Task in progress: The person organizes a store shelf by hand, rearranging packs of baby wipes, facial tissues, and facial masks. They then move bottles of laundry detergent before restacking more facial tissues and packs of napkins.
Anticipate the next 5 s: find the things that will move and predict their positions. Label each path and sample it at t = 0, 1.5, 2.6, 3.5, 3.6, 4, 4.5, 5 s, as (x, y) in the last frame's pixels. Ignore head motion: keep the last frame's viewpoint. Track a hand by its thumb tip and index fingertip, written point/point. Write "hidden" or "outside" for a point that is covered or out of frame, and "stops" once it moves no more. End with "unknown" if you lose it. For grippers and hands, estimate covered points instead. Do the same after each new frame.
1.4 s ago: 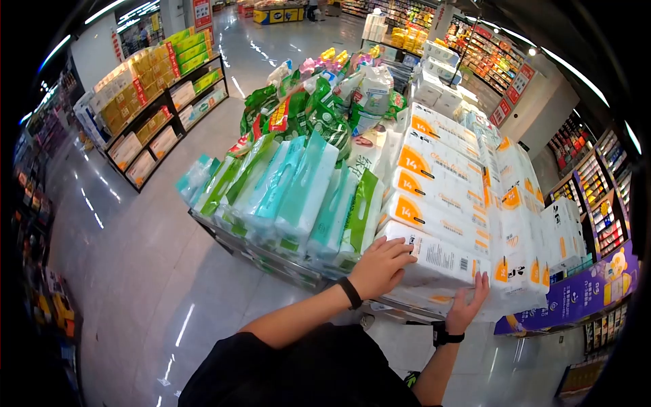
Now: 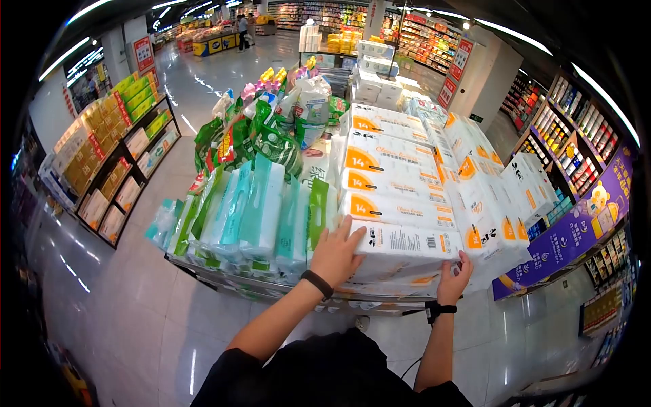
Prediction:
left hand: (361, 257)/(362, 229) (357, 258)/(359, 240) (320, 291)/(321, 273) (234, 275)/(235, 266) (234, 272)/(235, 264) (234, 263)/(236, 259) (193, 259)/(186, 243) (212, 252)/(198, 218)
right hand: (446, 263)/(459, 252) (420, 265)/(433, 248) (420, 269)/(432, 249) (257, 249)/(261, 225) (256, 247)/(261, 225) (254, 252)/(260, 232) (255, 253)/(263, 217) (251, 254)/(260, 210)

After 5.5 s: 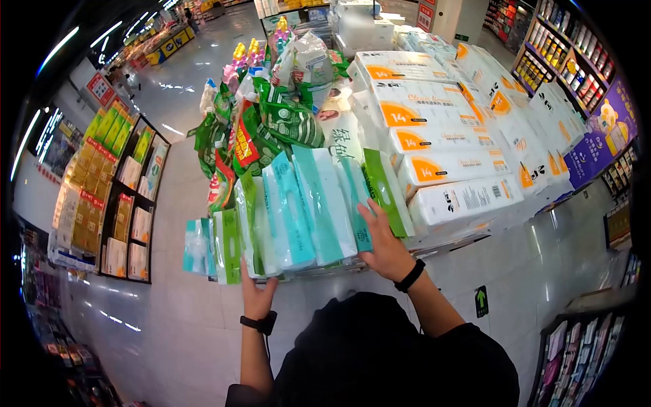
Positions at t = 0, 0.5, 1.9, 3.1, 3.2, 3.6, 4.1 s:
left hand: (275, 279)/(249, 252) (277, 276)/(255, 252) (271, 275)/(254, 254) (243, 280)/(236, 268) (242, 281)/(232, 267) (239, 286)/(215, 263) (230, 278)/(215, 258)
right hand: (358, 255)/(357, 209) (344, 259)/(347, 206) (332, 266)/(337, 225) (334, 262)/(338, 225) (333, 262)/(339, 226) (307, 298)/(321, 280) (215, 306)/(209, 301)

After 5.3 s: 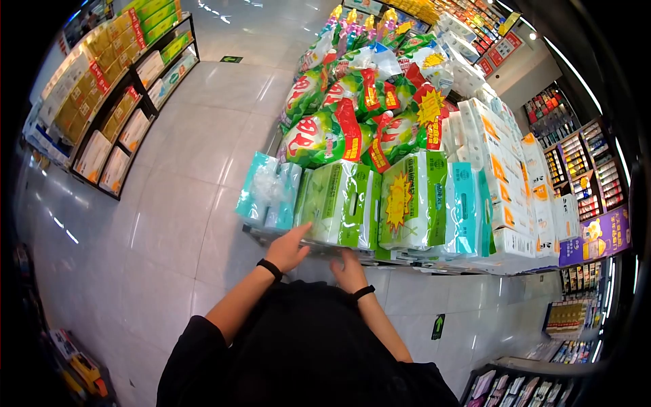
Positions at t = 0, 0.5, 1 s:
left hand: (307, 247)/(308, 226) (308, 258)/(298, 262) (386, 309)/(384, 305)
right hand: (332, 262)/(335, 251) (342, 283)/(348, 284) (393, 314)/(396, 310)

